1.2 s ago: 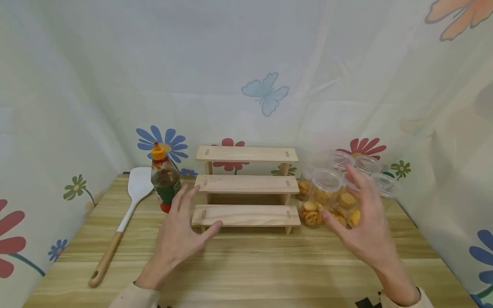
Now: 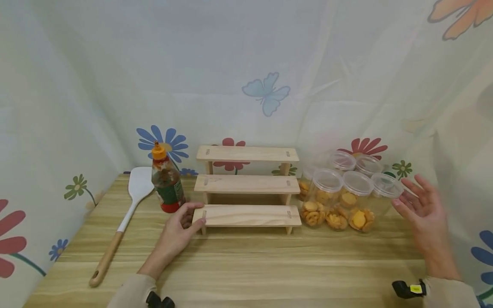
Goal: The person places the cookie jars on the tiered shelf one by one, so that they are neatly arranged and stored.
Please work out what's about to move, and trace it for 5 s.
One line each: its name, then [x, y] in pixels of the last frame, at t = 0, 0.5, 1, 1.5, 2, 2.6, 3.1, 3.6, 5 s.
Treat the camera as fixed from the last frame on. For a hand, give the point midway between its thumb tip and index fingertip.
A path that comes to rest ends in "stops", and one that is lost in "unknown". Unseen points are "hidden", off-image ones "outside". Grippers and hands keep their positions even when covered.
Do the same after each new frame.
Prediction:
clear jar of yellow cookies: [373, 203] [373, 203] [373, 203] [373, 203] [373, 203] [400, 190] [422, 165] [384, 144] [245, 120]
right hand: [394, 188] [372, 197] [363, 204] [358, 208] [360, 208] [381, 196] [399, 173] [364, 153] [237, 129]

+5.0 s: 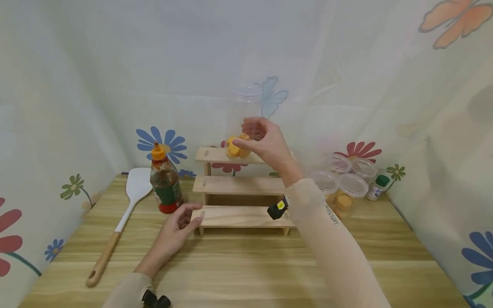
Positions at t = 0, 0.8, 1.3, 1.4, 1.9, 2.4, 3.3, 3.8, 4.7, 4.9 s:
clear jar of yellow cookies: [244, 122] [211, 127] stops
right hand: [236, 131] [208, 136] [213, 135] [214, 135] [215, 136] [233, 137] [332, 154] [358, 177] [337, 197] [334, 203]

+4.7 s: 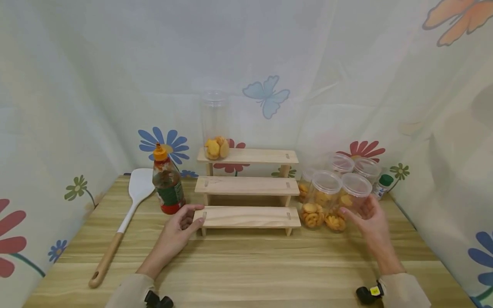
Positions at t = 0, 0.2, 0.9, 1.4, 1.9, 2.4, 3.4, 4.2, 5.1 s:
clear jar of golden and brown cookies: [346, 203] [346, 203] [346, 203] [352, 200] [366, 186] [383, 159] [300, 129] [259, 127] [254, 127]
right hand: [340, 197] [337, 203] [333, 207] [340, 204] [354, 193] [365, 167] [287, 133] [251, 134] [247, 136]

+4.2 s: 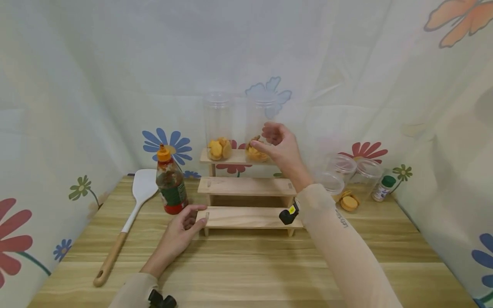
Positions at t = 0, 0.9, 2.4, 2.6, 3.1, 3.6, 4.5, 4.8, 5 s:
clear jar of pretzel-shaped cookies: [328, 188] [328, 188] [328, 188] [328, 188] [328, 188] [328, 188] [325, 201] stops
right hand: [253, 135] [249, 137] [308, 144] [321, 153] [327, 176] [321, 191] [313, 203] stops

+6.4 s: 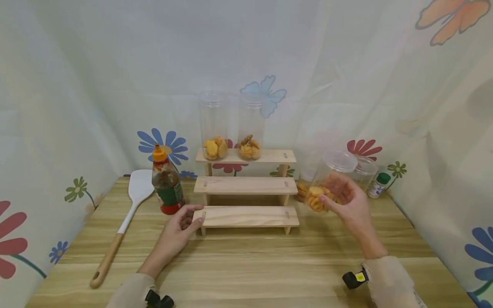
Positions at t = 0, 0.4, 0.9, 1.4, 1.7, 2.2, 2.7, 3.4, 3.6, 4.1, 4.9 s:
clear jar of pretzel-shaped cookies: [329, 181] [327, 174] [313, 149] [296, 136] [291, 132] [287, 129] stops
right hand: [319, 185] [316, 176] [303, 154] [287, 140] [283, 136] [278, 135] [277, 137] [283, 140] [290, 141] [323, 147] [369, 160]

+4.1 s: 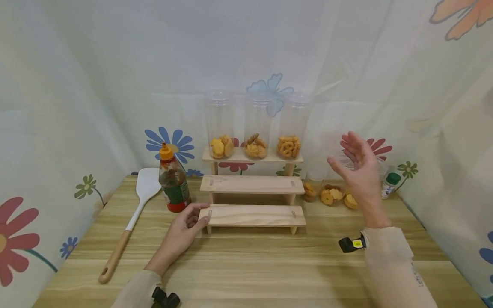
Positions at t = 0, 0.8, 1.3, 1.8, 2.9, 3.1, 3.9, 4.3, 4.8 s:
clear jar of round biscuits: [357, 193] [357, 193] [357, 193] [357, 193] [360, 181] [360, 181] [363, 180] [368, 174] [382, 160]
right hand: [331, 146] [379, 159] [376, 166] [365, 175] [355, 183] [354, 184] [354, 185] [360, 181] [371, 168]

